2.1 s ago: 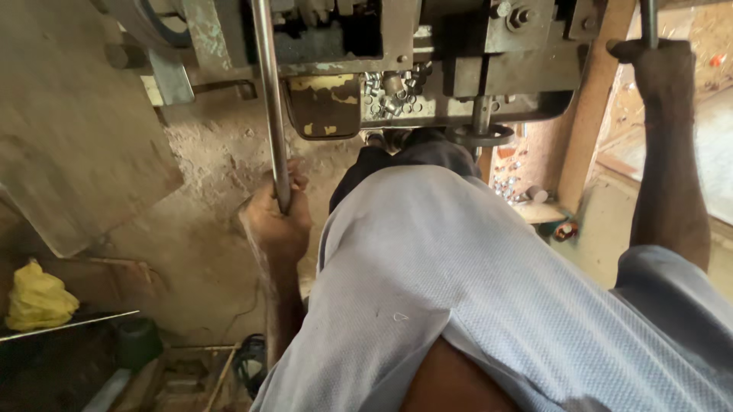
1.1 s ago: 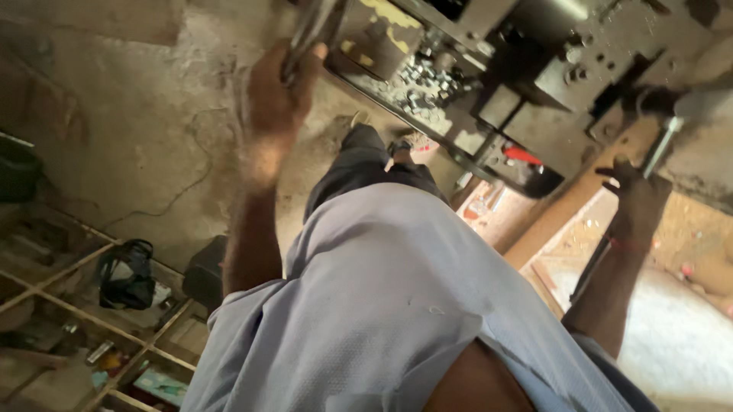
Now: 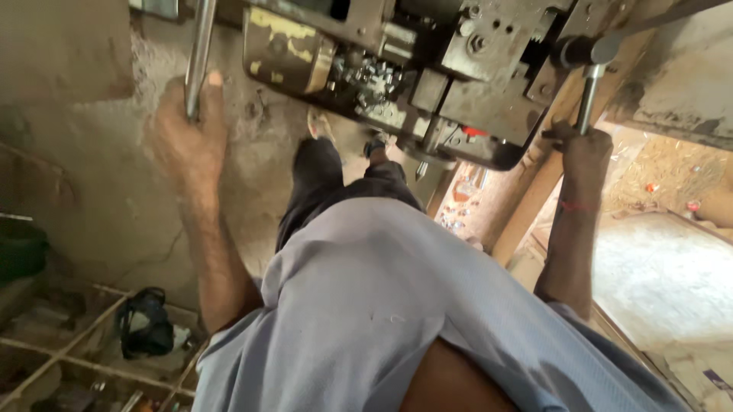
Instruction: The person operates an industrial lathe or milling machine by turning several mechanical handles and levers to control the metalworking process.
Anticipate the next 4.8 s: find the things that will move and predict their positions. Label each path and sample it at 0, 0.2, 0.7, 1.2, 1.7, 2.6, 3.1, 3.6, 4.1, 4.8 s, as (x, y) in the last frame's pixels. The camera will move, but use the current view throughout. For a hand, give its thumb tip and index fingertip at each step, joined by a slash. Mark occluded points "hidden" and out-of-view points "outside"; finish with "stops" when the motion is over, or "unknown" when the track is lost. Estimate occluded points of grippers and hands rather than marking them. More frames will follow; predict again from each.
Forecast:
long shiny steel lever: (200, 51) (193, 44) (205, 33) (207, 25) (220, 2) outside (274, 21) (273, 16) (257, 3) outside
dark lever with round hub: (580, 149) (575, 147) (581, 153) (605, 223) stops
round metal handwheel: (428, 153) (428, 153) (428, 153) (428, 153) (447, 167) (458, 177) (453, 175) stops
left hand: (215, 83)/(200, 95) (207, 86)/(191, 89) (143, 99)/(171, 105) (102, 112)/(146, 122) (81, 106)/(109, 96) (191, 114)/(150, 100) (151, 128)/(197, 106) (174, 118)/(200, 107) (150, 105)/(172, 99) (83, 94)/(83, 76)
right hand: (561, 120)/(558, 128) (559, 121)/(556, 126) (566, 125)/(566, 132) (535, 174)/(534, 173) (437, 181)/(445, 176) (436, 175)/(436, 176) (433, 178)/(433, 174) (426, 180)/(426, 176) stops

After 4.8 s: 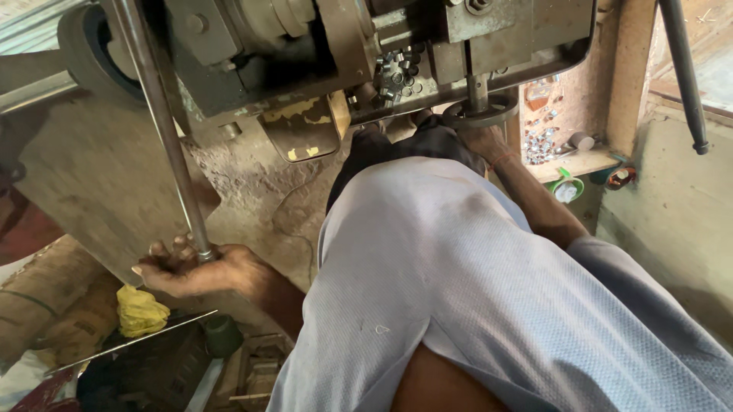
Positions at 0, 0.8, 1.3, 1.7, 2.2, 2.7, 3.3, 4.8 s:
long shiny steel lever: (164, 124) (141, 99) (141, 93) (141, 102) (138, 106) (140, 108) (144, 112) (138, 104)
left hand: (143, 274)/(141, 257) (107, 271)/(129, 252) (108, 267)/(127, 254) (106, 267)/(130, 252) (104, 269)/(118, 257) (103, 271)/(123, 257) (108, 270)/(124, 258) (108, 266)/(132, 258)
right hand: (456, 130)/(454, 122) (459, 129)/(453, 115) (445, 122)/(450, 125) (504, 131)/(500, 135) (502, 135)/(493, 139) (465, 130)/(459, 126) (537, 109)/(506, 138) (500, 122)/(487, 139)

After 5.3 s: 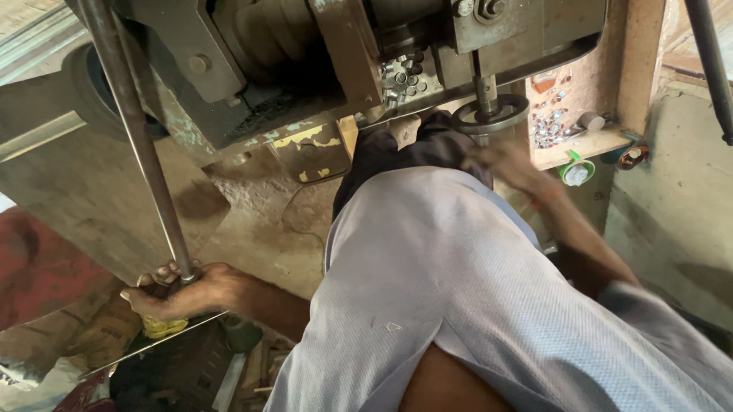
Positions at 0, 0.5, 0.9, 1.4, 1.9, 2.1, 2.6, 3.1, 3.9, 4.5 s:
long shiny steel lever: (137, 137) (171, 156) (176, 175) (173, 171) (167, 154) (167, 156) (168, 157) (166, 157) stops
left hand: (118, 298)/(142, 285) (178, 287)/(156, 282) (196, 271)/(167, 290) (196, 273)/(166, 291) (176, 289)/(171, 277) (177, 289)/(161, 277) (167, 291)/(167, 276) (162, 291)/(163, 278) (162, 292)/(166, 280) (158, 296)/(163, 283)
right hand: (475, 157)/(465, 162) (473, 127)/(469, 122) (465, 121)/(460, 119) (454, 129)/(451, 125) (451, 132)/(452, 121) (454, 130)/(453, 121) (455, 127)/(453, 120) (456, 127)/(454, 120) (459, 123)/(457, 117) (460, 126)/(462, 118)

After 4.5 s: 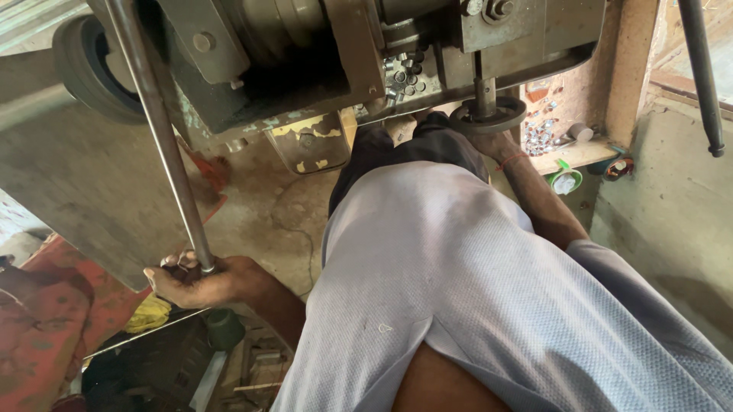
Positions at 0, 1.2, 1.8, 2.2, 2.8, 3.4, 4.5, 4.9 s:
long shiny steel lever: (163, 130) (143, 126) (146, 129) (145, 133) stops
left hand: (148, 279)/(153, 267) (120, 287)/(117, 270) (118, 288)/(116, 270) (119, 289)/(117, 269) (120, 286)/(133, 272) (113, 285)/(127, 273) (113, 282)/(118, 268) (115, 280)/(129, 269)
right hand: (461, 126)/(462, 118) (489, 118)/(485, 118) (553, 107)/(510, 119) (555, 103)/(525, 139) (516, 122)/(512, 124) (461, 142)/(464, 122) (549, 98)/(518, 136) (512, 123)/(495, 145)

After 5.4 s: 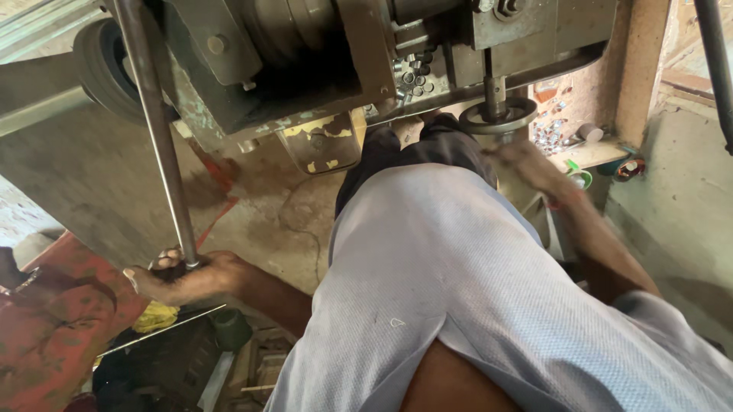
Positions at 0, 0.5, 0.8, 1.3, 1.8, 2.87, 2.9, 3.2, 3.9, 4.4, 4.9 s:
right hand: (492, 145)/(487, 160) (470, 138)/(474, 138) (503, 122)/(497, 119) (552, 105)/(511, 107) (549, 98)/(521, 125) (491, 127)/(492, 123) (489, 129)/(491, 125) (499, 131)/(486, 137) (553, 104)/(509, 109) (503, 121)/(498, 135) (477, 147)/(473, 150)

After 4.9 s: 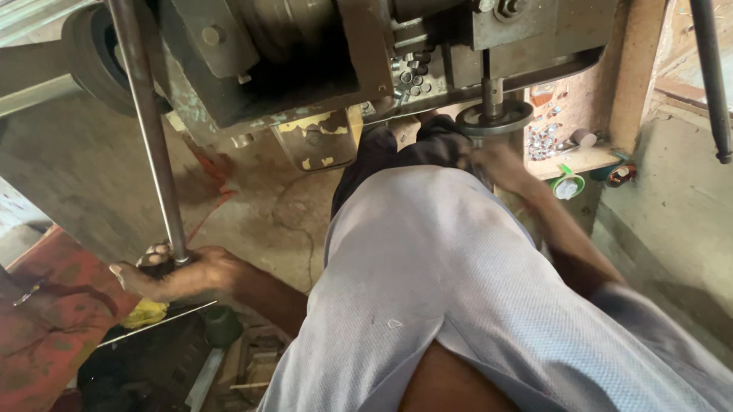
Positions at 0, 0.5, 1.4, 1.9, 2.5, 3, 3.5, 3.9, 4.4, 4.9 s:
left hand: (119, 273)/(127, 260) (111, 271)/(130, 260) (111, 270)/(116, 254) (112, 270)/(124, 258) (127, 269)/(127, 258) (151, 275)/(142, 259) (145, 272)/(149, 262) (154, 276)/(144, 259) (143, 273)/(153, 261) (119, 279)/(131, 267)
right hand: (477, 147)/(472, 150) (476, 142)/(472, 151) (552, 105)/(510, 115) (496, 126)/(478, 145) (470, 131)/(473, 136) (458, 134)/(455, 127) (465, 128)/(466, 122) (464, 130)/(464, 122) (465, 130)/(464, 122) (456, 143)/(455, 149)

